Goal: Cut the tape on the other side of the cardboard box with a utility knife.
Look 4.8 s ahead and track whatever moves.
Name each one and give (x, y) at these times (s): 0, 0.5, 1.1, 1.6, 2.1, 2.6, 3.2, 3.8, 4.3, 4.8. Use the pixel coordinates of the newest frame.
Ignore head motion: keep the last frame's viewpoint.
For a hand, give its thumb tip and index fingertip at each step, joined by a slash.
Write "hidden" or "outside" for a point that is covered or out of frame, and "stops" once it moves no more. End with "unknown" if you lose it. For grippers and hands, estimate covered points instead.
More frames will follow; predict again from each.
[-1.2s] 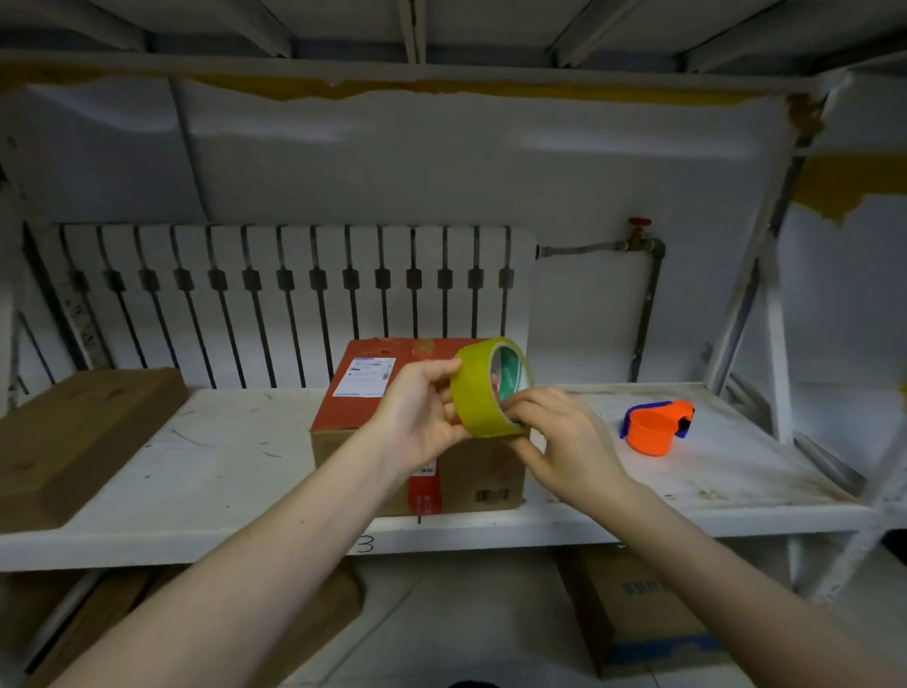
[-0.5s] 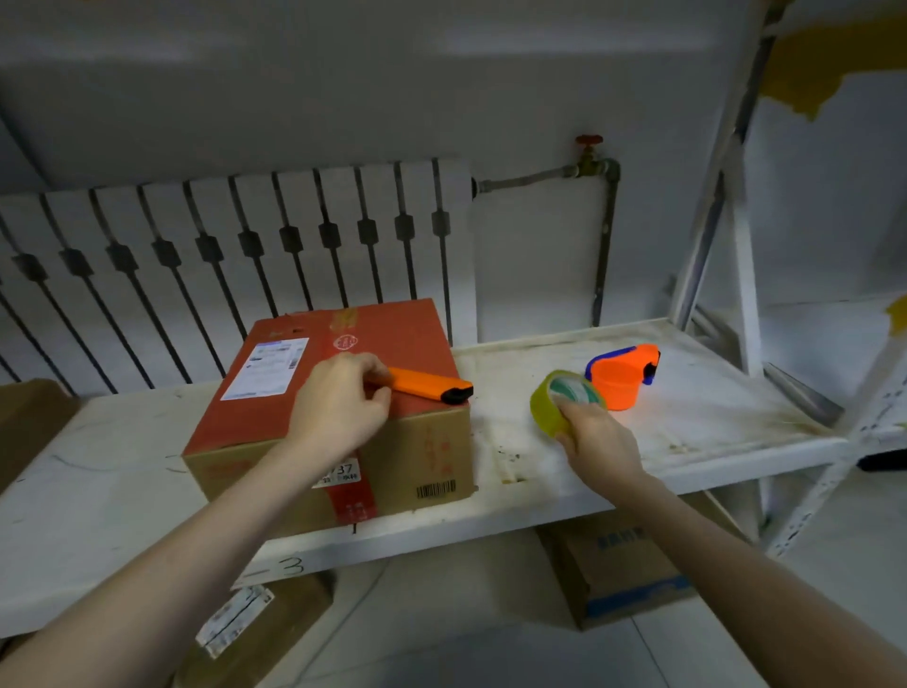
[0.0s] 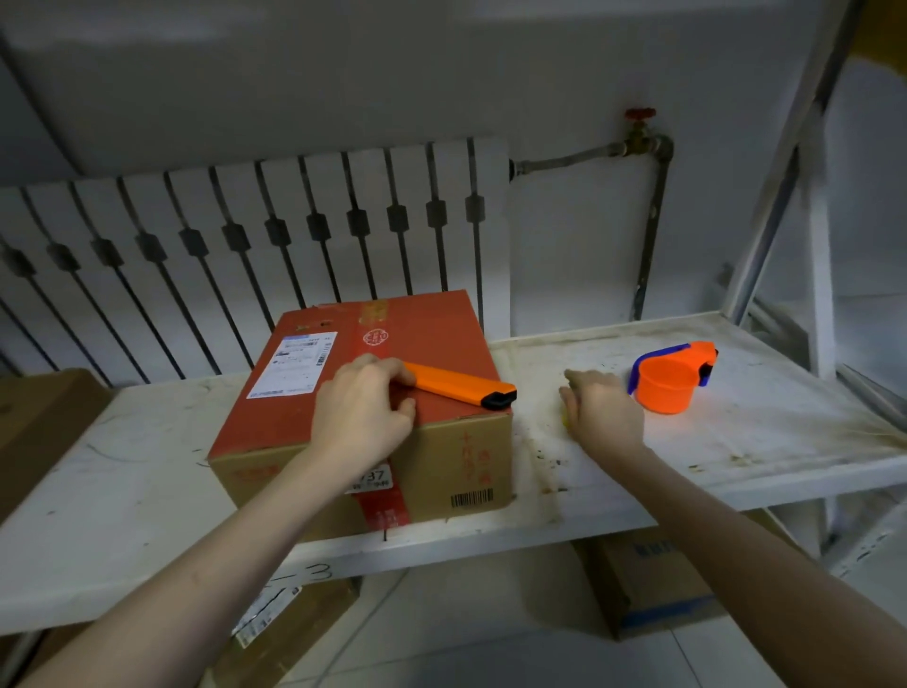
yellow tape roll: (571, 413) (598, 412) stops
orange utility knife: (451, 384) (429, 380) (432, 359) (348, 404) (335, 430) (347, 441) (361, 458) (367, 459) (519, 396) (535, 427)
left hand: (411, 397)/(414, 377) (374, 411)/(376, 400) (378, 423)/(374, 401) (296, 322)/(374, 328) (295, 347)/(340, 329) (296, 383)/(325, 352) (312, 395)/(335, 366) (324, 397)/(338, 386) (398, 402)/(390, 371) (421, 427)/(399, 387)
right hand: (571, 384)/(569, 379) (430, 393)/(442, 366) (442, 330)/(422, 369) (337, 372)/(313, 437) (316, 404)/(307, 499) (353, 421)/(355, 505) (366, 440)/(366, 513) (383, 476)/(361, 510) (525, 432)/(547, 436) (519, 431)/(549, 452)

